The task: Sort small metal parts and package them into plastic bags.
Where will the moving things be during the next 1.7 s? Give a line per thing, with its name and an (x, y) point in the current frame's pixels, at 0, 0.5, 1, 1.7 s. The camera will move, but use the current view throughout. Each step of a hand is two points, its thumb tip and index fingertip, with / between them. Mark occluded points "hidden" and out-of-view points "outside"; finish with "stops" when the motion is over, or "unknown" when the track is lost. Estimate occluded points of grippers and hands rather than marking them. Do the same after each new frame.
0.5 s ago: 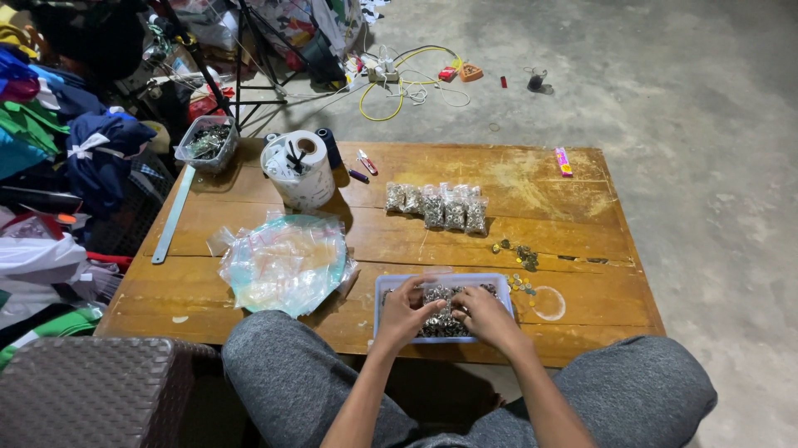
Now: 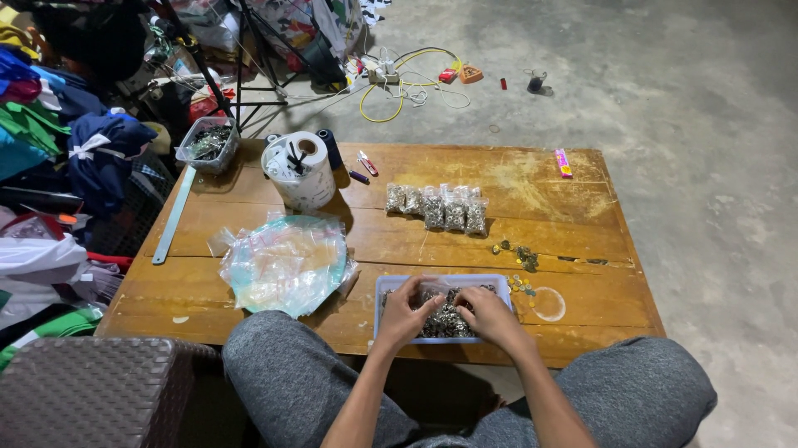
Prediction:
right hand: (459, 313)/(457, 309) (466, 291)/(460, 284) (468, 284)/(465, 276) (458, 311)/(453, 303)

